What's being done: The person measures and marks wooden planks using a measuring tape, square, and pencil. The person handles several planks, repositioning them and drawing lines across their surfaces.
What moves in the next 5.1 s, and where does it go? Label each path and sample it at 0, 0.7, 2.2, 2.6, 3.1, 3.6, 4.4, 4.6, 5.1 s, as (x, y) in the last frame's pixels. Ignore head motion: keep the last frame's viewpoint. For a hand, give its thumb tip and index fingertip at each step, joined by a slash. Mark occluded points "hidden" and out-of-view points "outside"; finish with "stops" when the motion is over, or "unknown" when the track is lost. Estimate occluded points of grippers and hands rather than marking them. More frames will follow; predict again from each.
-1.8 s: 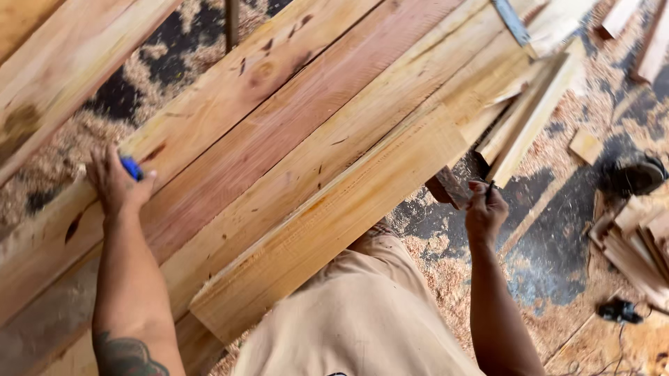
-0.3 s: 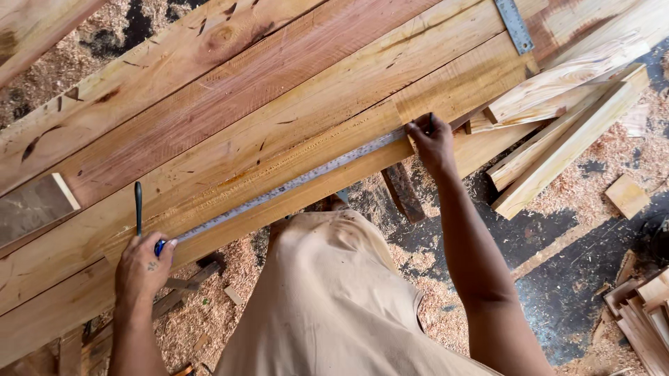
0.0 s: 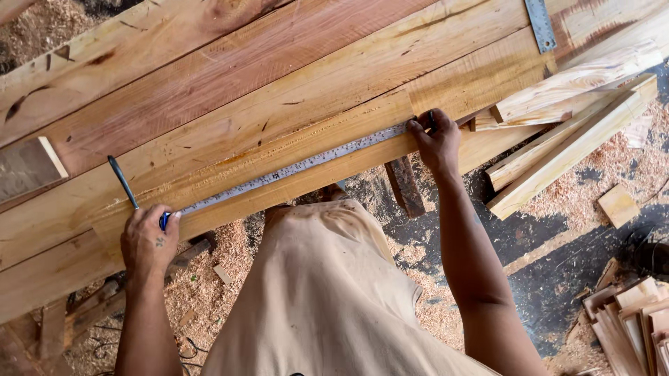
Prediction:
blue and black tape measure: (165, 220) (172, 223) (205, 207) (221, 196) (219, 201) (239, 146) (212, 117) (219, 120) (219, 120)
black pencil: (432, 121) (441, 130) (473, 122) (467, 130) (465, 131) (536, 49) (548, 40) (551, 39) (470, 157)
metal try square: (538, 19) (538, 19) (538, 19) (538, 19) (538, 19) (538, 19) (536, 9) (539, 1) (435, 51)
left hand: (178, 216)/(170, 213) (185, 217)/(175, 214) (216, 199)/(207, 196) (233, 188)/(225, 187) (245, 197)/(221, 190) (277, 147)/(235, 127) (269, 116)/(246, 93) (276, 111)/(254, 88) (297, 72)/(277, 51)
right hand: (412, 123)/(420, 127) (434, 115)/(424, 124) (478, 111)/(462, 103) (467, 116)/(455, 112) (459, 116)/(450, 114) (533, 49)/(545, 34) (534, 53)/(551, 47) (539, 46)/(560, 41) (447, 162)/(448, 166)

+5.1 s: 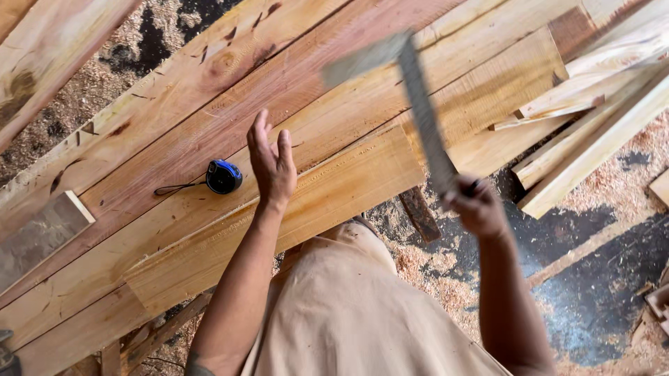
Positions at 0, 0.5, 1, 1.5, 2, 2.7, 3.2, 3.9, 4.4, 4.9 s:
black pencil: (473, 188) (461, 197) (449, 205) (421, 174) (391, 154) (397, 154) (392, 159) (404, 163) (439, 214) (469, 221)
metal try square: (417, 94) (383, 163) (379, 169) (377, 171) (376, 171) (377, 173) (375, 169) (375, 171) (372, 164) (288, 82)
left hand: (284, 133)/(264, 113) (342, 154)/(325, 135) (336, 155)/(321, 143) (334, 149)/(322, 145) (334, 149)/(321, 145) (334, 150)/(322, 146) (333, 149)/(319, 142) (332, 149)/(317, 141) (329, 147)/(315, 143) (243, 133)/(218, 131)
right hand: (449, 195)/(451, 199) (411, 237)/(412, 237) (470, 188)/(438, 194) (423, 168)/(411, 164) (386, 156)/(382, 142) (392, 154)/(387, 140) (383, 157)/(376, 144) (398, 162)/(394, 153) (434, 213)/(428, 209) (465, 214)/(459, 214)

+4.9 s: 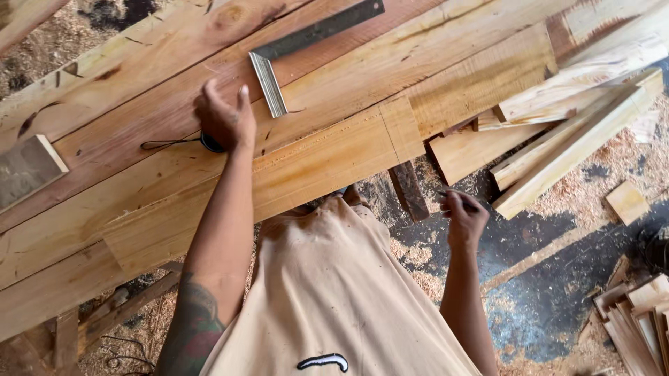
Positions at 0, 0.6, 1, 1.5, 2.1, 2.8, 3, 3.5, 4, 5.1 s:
blue and black tape measure: (211, 141) (292, 193) (216, 233) (142, 242) (142, 244) (141, 243) (142, 242) (141, 241) (142, 241) (190, 222)
black pencil: (458, 201) (462, 166) (464, 140) (468, 104) (455, 107) (453, 106) (454, 106) (454, 106) (453, 107) (412, 122)
left hand: (244, 93)/(217, 88) (308, 200)/(289, 143) (233, 232)/(219, 216) (151, 237)/(149, 232) (153, 236)/(151, 230) (156, 237)/(153, 233) (157, 237)/(154, 233) (157, 235)/(151, 231) (158, 234)/(152, 231) (200, 214)/(194, 210)
right hand: (455, 193)/(449, 193) (313, 199)/(307, 176) (428, 152)/(429, 145) (440, 120)/(465, 90) (434, 118)/(457, 99) (431, 116)/(449, 96) (432, 116)/(450, 97) (432, 116)/(449, 96) (432, 117)/(451, 98) (401, 133)/(406, 115)

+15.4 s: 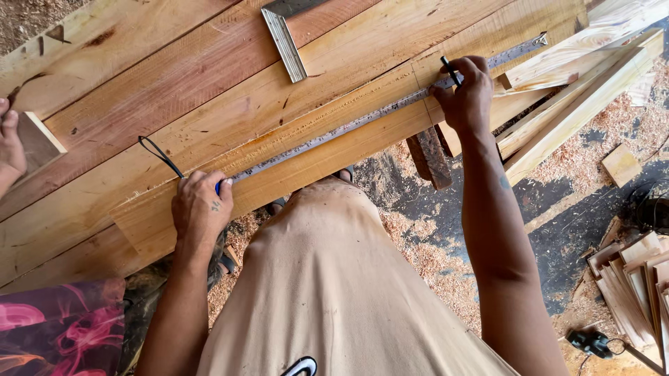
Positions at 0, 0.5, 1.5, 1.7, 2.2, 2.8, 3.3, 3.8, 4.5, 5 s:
blue and black tape measure: (219, 188) (107, 253) (114, 260) (118, 252) (125, 254) (118, 254) hidden hidden hidden (101, 235)
black pencil: (451, 71) (452, 67) (459, 67) (461, 67) (371, 104) (248, 155) (177, 190) (186, 189) (184, 190) (271, 183)
left hand: (228, 182)/(222, 181) (117, 237)/(113, 233) (131, 237)/(130, 236) (135, 232)/(132, 229) (134, 232)/(132, 229) (128, 233)/(129, 232) (118, 240)/(126, 237) (120, 244)/(124, 241) (117, 241)/(120, 238) (128, 232)/(106, 222)
right hand: (431, 90)/(443, 72) (433, 90)/(445, 69) (433, 83)/(450, 61) (443, 88)/(457, 68) (449, 73)/(459, 65) (233, 147)/(237, 156) (156, 198)/(176, 196) (169, 195)/(185, 196) (165, 195)/(181, 196) (258, 158)/(260, 167)

